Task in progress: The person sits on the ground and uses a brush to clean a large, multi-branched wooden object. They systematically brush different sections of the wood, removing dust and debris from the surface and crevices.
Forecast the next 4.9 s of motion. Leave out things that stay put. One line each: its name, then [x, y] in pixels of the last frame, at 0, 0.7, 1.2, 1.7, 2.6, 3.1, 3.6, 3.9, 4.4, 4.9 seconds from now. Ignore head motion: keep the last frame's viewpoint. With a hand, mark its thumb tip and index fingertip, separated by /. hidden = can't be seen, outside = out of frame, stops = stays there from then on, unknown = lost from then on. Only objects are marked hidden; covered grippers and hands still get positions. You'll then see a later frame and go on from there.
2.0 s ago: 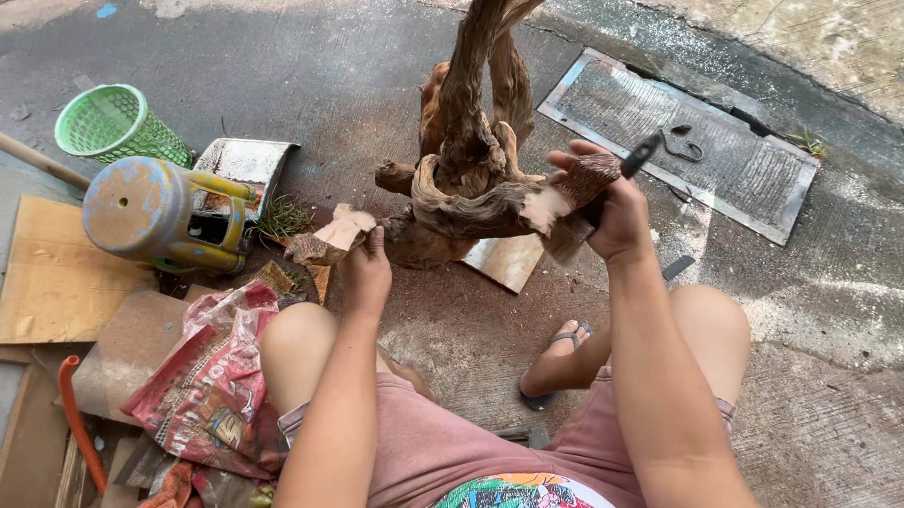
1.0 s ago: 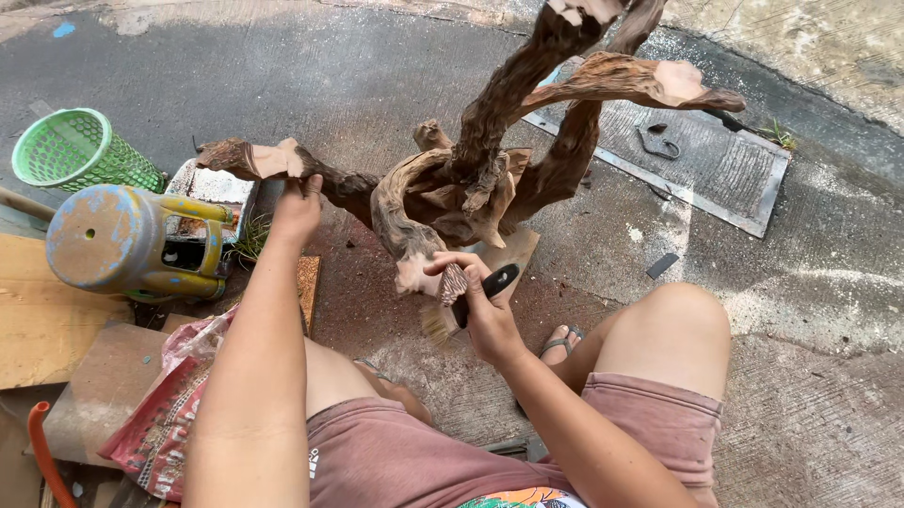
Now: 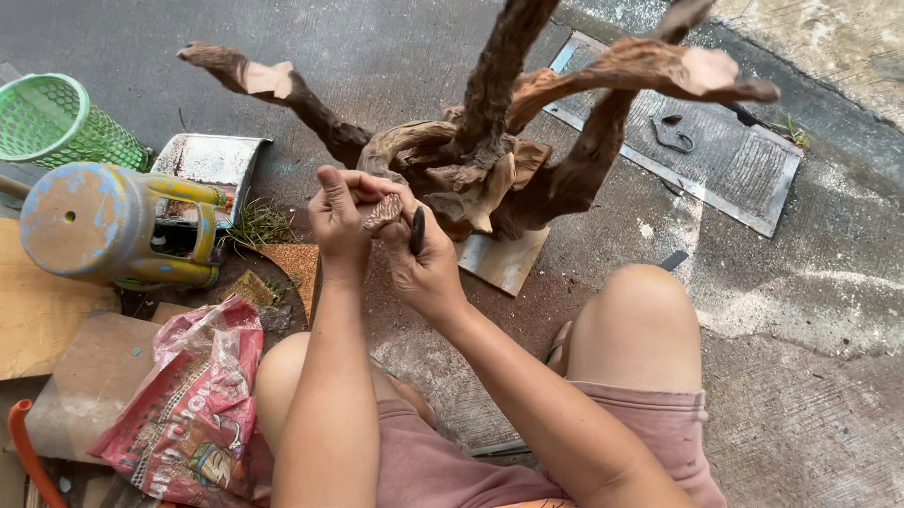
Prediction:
multi-branched wooden root: [477, 155] [493, 150] [490, 138] [491, 154] [494, 158] [490, 155] stops
black-handled paintbrush: [417, 233] [508, 209] [472, 181] [467, 220] [417, 256] [434, 232] [421, 224] [451, 221] [462, 205] [449, 210]
left hand: [320, 168]/[375, 191] [370, 184]/[383, 174] [344, 189]/[361, 171] [350, 187]/[369, 171] [351, 178]/[373, 175] [347, 182]/[370, 179] stops
right hand: [375, 218]/[376, 167] [540, 197]/[519, 213] [483, 179]/[468, 169] [476, 219]/[460, 221] [421, 259]/[427, 275] [441, 243]/[441, 247] [432, 224]/[442, 243] [455, 224]/[444, 255] [468, 207]/[468, 224] [455, 207]/[458, 220]

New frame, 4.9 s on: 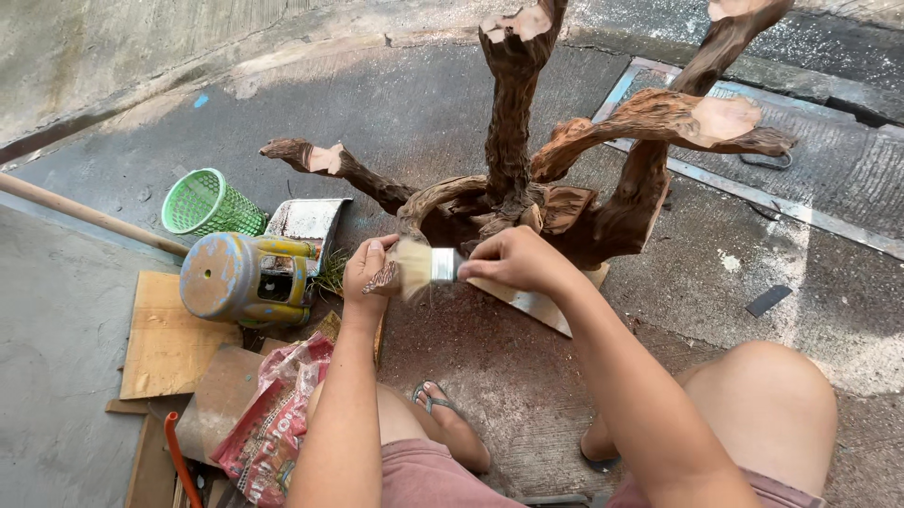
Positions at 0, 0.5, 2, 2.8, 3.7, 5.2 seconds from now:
multi-branched wooden root: [508, 200] [507, 195] [509, 203] [489, 210] [490, 205] [499, 203]
black-handled paintbrush: [455, 265] [450, 229] [431, 287] [586, 243] [559, 252] [555, 163]
left hand: [376, 245]/[397, 239] [378, 249]/[398, 242] [380, 252]/[400, 244] [361, 264]/[393, 245] stops
right hand: [458, 264]/[466, 273] [455, 239]/[463, 260] [437, 306]/[425, 288] [606, 235]/[594, 231] [548, 248]/[545, 243] [538, 185]/[539, 164]

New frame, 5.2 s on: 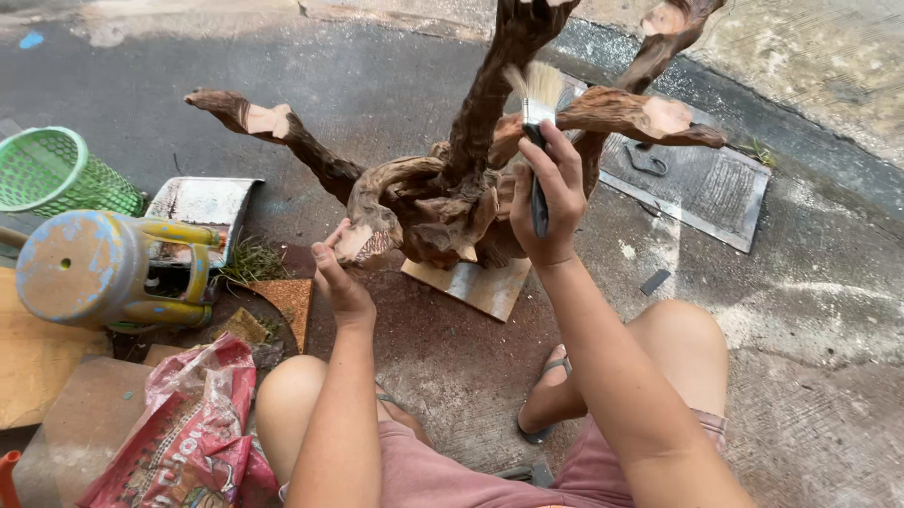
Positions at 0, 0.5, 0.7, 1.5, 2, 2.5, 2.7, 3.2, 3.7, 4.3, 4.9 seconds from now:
multi-branched wooden root: [460, 183] [464, 188] [465, 189] [462, 189] [452, 188] [453, 190] [454, 185] [461, 181] [453, 185] [439, 186] [439, 186]
black-handled paintbrush: [537, 141] [530, 202] [514, 239] [495, 243] [522, 217] [533, 200] [487, 286] [497, 235] [481, 234] [468, 257] [431, 263]
left hand: [312, 246]/[342, 226] [304, 251]/[340, 228] [299, 250]/[336, 231] [283, 268]/[315, 248] [319, 255]/[329, 243] [331, 259]/[342, 245] [338, 257]/[352, 243] [355, 257]/[366, 240] [356, 248]/[351, 224] [360, 231]/[359, 203] [377, 233]/[355, 208]
right hand: [519, 162]/[521, 141] [526, 203]/[516, 203] [516, 235]/[509, 231] [513, 243]/[503, 239] [542, 218]/[534, 213] [553, 208]/[542, 201] [495, 276]/[494, 278] [499, 230]/[496, 226] [491, 231]/[487, 226] [455, 254]/[450, 252] [425, 252]/[421, 251]

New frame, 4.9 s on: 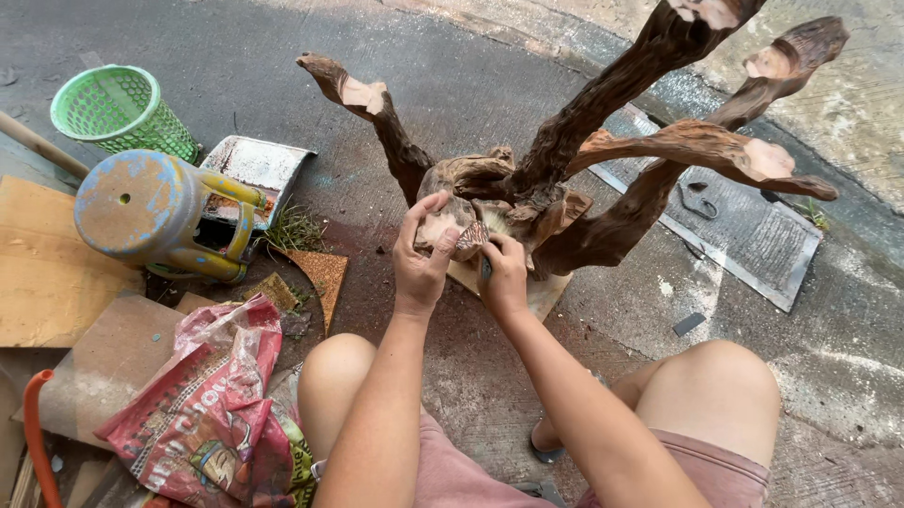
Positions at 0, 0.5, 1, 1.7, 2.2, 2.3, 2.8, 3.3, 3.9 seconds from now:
black-handled paintbrush: [486, 265] [493, 255] [458, 266] [456, 291] [454, 302] [465, 295] [532, 255] [617, 205] [601, 188]
left hand: [458, 226]/[440, 197] [449, 225]/[440, 195] [447, 224]/[440, 193] [452, 229]/[443, 194] [453, 234]/[445, 195] [455, 236]/[445, 196] [456, 236]/[447, 195] [394, 244]/[401, 216] [526, 236]/[509, 226]
right hand: [481, 252]/[478, 251] [481, 245]/[474, 238] [453, 273]/[454, 260] [453, 287]/[449, 286] [450, 305]/[450, 301] [449, 277]/[454, 260] [444, 271]/[450, 258] [635, 211]/[626, 202] [621, 195]/[612, 190]

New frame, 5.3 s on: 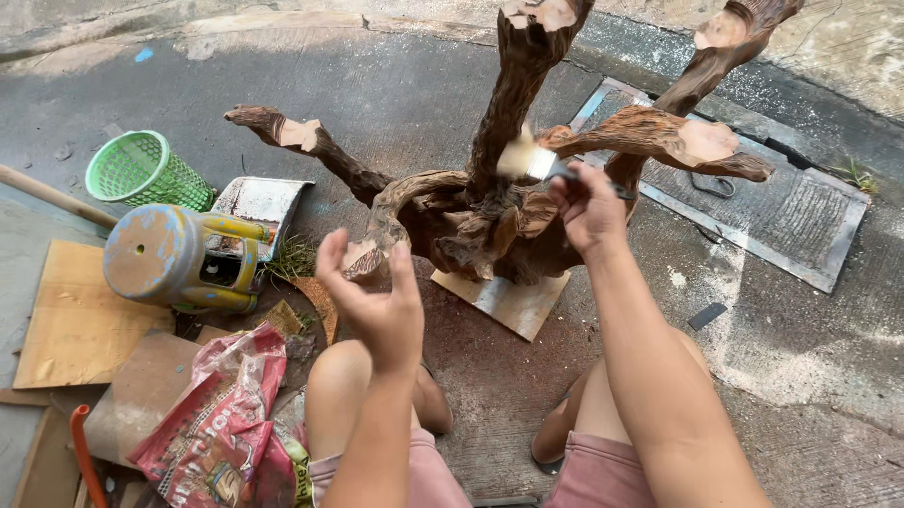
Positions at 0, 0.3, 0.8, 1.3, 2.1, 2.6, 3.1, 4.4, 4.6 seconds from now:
black-handled paintbrush: [554, 167] [555, 207] [522, 218] [528, 208] [515, 216] [531, 217] [528, 230] [534, 221] [535, 169]
left hand: [397, 247]/[335, 235] [338, 226]/[323, 238] [291, 190]/[263, 189] [409, 248]/[368, 247] [463, 263]/[439, 238] [476, 271]/[452, 246] [476, 275]/[455, 252] [481, 283]/[464, 262] [483, 288]/[467, 267]
right hand: [581, 164]/[573, 165] [558, 197]/[558, 197] [525, 225]/[520, 218] [539, 204]/[526, 199] [520, 216]/[508, 210] [527, 219]/[522, 213] [533, 224]/[524, 222] [539, 212]/[529, 218] [554, 168]/[539, 167]

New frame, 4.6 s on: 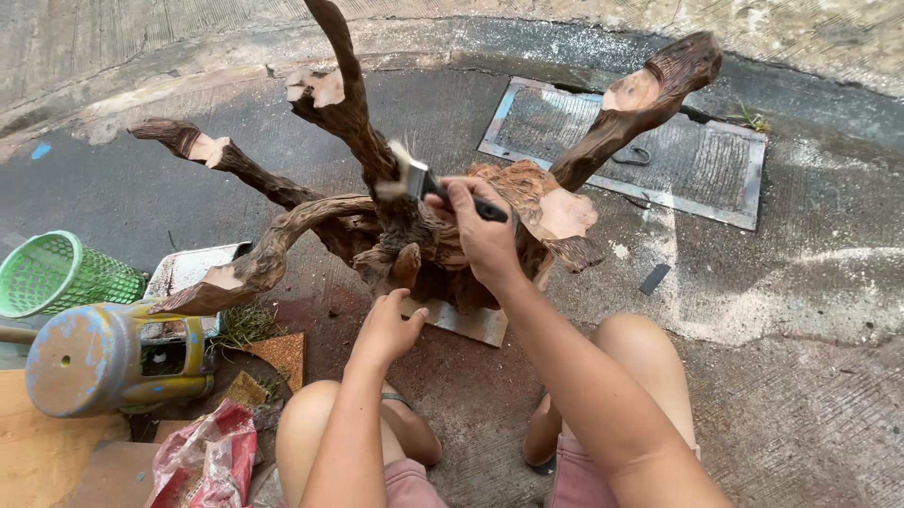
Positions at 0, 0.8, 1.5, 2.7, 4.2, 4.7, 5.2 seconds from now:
black-handled paintbrush: [438, 188] [458, 227] [477, 219] [462, 291] [443, 310] [431, 318] [441, 273]
left hand: [425, 312]/[407, 294] [421, 311]/[406, 295] [428, 310]/[415, 292] [435, 311]/[423, 293] [415, 318]/[405, 305] [433, 332]/[440, 311] [430, 323]/[427, 299]
right hand: [454, 183]/[441, 185] [461, 222]/[456, 225] [482, 220]/[475, 214] [460, 293]/[457, 285] [429, 313]/[426, 307] [461, 347]/[443, 330] [443, 283]/[444, 286]

